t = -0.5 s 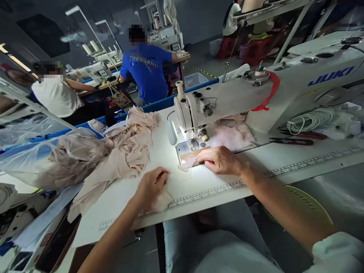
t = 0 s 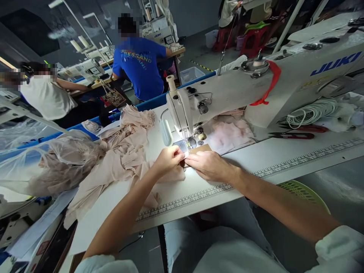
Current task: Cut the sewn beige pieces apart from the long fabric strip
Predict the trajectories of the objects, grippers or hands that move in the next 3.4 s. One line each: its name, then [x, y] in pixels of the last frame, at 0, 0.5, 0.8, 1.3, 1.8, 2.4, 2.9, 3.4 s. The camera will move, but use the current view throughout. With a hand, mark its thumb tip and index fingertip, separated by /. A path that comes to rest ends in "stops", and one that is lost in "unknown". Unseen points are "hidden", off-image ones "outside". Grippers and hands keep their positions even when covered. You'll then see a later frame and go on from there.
small beige fabric piece: [173, 174] [175, 172] [176, 171] [176, 172] [186, 172] [189, 169] [189, 168] hidden
left hand: [184, 156]/[180, 160] [182, 155]/[179, 157] [183, 154]/[180, 157] [183, 154]/[180, 158] [185, 163]/[191, 158] [187, 160]/[192, 151] stops

